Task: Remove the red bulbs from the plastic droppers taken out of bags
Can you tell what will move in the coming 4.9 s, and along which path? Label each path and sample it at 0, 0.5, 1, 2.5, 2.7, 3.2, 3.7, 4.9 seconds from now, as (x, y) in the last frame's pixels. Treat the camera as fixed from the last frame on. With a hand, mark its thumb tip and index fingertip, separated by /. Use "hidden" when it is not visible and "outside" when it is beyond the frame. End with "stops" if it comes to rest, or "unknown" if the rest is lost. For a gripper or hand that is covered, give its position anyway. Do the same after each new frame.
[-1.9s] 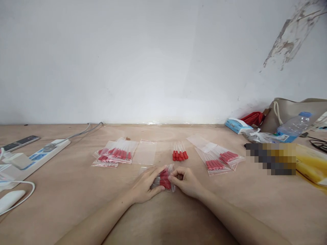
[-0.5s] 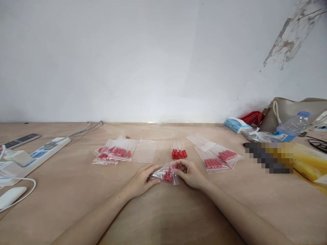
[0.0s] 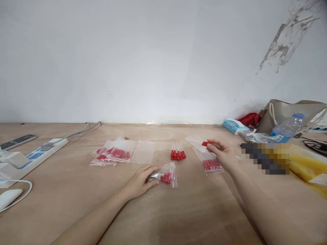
clear zip bag: (163, 176) (163, 177) (163, 176) (162, 179) (163, 180) (164, 180) (164, 181) (152, 186)
red-bulb droppers: (201, 143) (185, 151) (186, 154) (186, 153) (186, 153) (186, 153) hidden hidden
red-bulb droppers: hidden hidden hidden (176, 172) (190, 166) (189, 146) (186, 152) (190, 152)
left hand: (159, 181)/(162, 169) (159, 181)/(162, 170) (158, 181)/(162, 168) (159, 187)/(163, 169) (158, 193)/(164, 172) (159, 191)/(165, 176) (159, 191)/(165, 176) (150, 175)/(145, 176)
right hand: (207, 146)/(206, 142) (189, 156)/(182, 152) (188, 161)/(186, 156) (183, 173)/(178, 171) (198, 166)/(193, 164) (193, 152)/(189, 147) (187, 154)/(183, 149) (172, 186)/(170, 181)

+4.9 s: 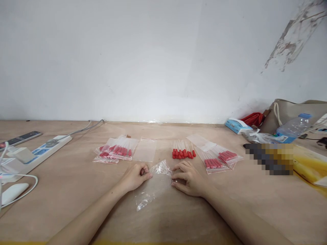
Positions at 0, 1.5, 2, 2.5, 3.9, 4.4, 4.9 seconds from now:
clear zip bag: (154, 184) (145, 142) (145, 145) stops
clear zip bag: (224, 153) (224, 154) (219, 152) (169, 184) (165, 177) (164, 181) (161, 181)
left hand: (152, 173)/(146, 174) (156, 153)/(154, 145) (152, 161)/(153, 157) (150, 158)/(152, 155) (163, 171)/(165, 168) (168, 173)/(176, 168) (167, 175)/(173, 178)
right hand: (174, 184)/(172, 180) (212, 148)/(213, 148) (230, 150)/(233, 153) (172, 173)/(172, 174) (177, 170)/(178, 175) (171, 175)/(176, 166) (170, 177)/(172, 170)

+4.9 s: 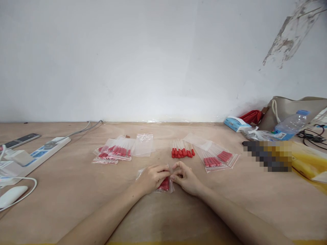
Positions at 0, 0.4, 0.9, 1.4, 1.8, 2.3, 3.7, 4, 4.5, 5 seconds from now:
red-bulb droppers: hidden hidden hidden hidden hidden hidden (202, 139) (189, 146) (192, 150) hidden
right hand: (170, 176)/(172, 170) (173, 179)/(168, 178) (173, 178)/(173, 184) (173, 178)/(172, 182) (174, 174)/(169, 176) (173, 175)/(172, 174) (206, 143)/(208, 141) (195, 151)/(190, 149) (194, 154)/(193, 150) (174, 182)/(173, 179)

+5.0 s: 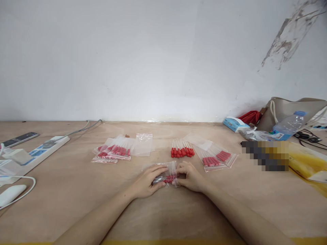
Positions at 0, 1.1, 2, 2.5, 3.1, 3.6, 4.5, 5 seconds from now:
clear zip bag: (162, 176) (163, 176) (165, 177) (164, 177) (162, 179) (156, 180) (143, 145) (142, 146)
red-bulb droppers: (166, 180) (172, 172) (174, 174) (181, 172) (202, 140) (188, 150) (191, 150) hidden
left hand: (165, 185)/(170, 169) (165, 185)/(170, 168) (165, 186)/(170, 168) (164, 187)/(172, 172) (156, 166)/(155, 161) (152, 166)/(148, 169) (146, 154)/(147, 151) (148, 159)/(148, 157)
right hand: (173, 181)/(172, 178) (179, 169)/(177, 167) (177, 176)/(179, 171) (186, 172)/(186, 171) (208, 144)/(206, 140) (191, 153)/(188, 148) (202, 151)/(206, 148) (216, 148)/(219, 149)

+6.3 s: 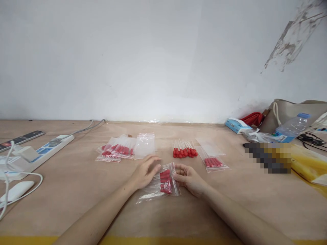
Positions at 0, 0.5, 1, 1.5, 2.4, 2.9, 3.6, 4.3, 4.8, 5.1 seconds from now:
clear zip bag: (160, 184) (159, 185) (160, 186) (159, 186) (157, 187) (157, 190) (162, 183) (168, 180) stops
red-bulb droppers: hidden hidden hidden hidden hidden hidden hidden (171, 173) (180, 170) (188, 165)
left hand: (159, 166)/(163, 160) (166, 176)/(176, 174) (169, 176)/(171, 178) (166, 174)/(168, 177) (163, 173)/(168, 175) (169, 180)/(167, 183) (162, 182)/(165, 168) (167, 187)/(172, 172) stops
right hand: (174, 176)/(171, 167) (172, 182)/(172, 166) (173, 179)/(174, 167) (170, 176)/(174, 181) (174, 182)/(168, 179) (174, 181)/(174, 187) (175, 174)/(170, 175) (174, 176)/(171, 174) (185, 166)/(183, 164) (195, 157)/(193, 159)

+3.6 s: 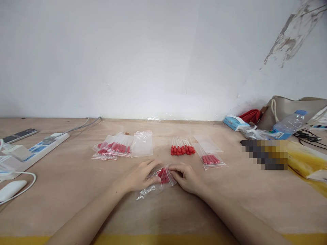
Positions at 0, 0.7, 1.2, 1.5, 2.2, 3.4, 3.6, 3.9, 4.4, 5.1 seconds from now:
clear zip bag: (158, 181) (164, 178) (165, 179) (166, 179) (165, 178) (166, 181) stops
red-bulb droppers: hidden (167, 172) (176, 168) (185, 162) (196, 147) (197, 148) (197, 148) (197, 148) hidden hidden
red-bulb droppers: hidden hidden hidden hidden hidden (178, 172) (196, 155) (202, 142) (197, 149) (198, 149)
left hand: (158, 180)/(162, 166) (164, 185)/(169, 170) (164, 185)/(168, 170) (163, 184)/(167, 170) (164, 185)/(167, 170) (161, 193)/(167, 169) unknown
right hand: (172, 172)/(167, 173) (171, 174)/(168, 172) (182, 164)/(180, 162) (192, 155)/(190, 157) (196, 149)/(195, 146) (183, 174)/(183, 169) (203, 152)/(204, 150) (203, 144)/(207, 143) (197, 148)/(196, 144) (174, 188)/(173, 185)

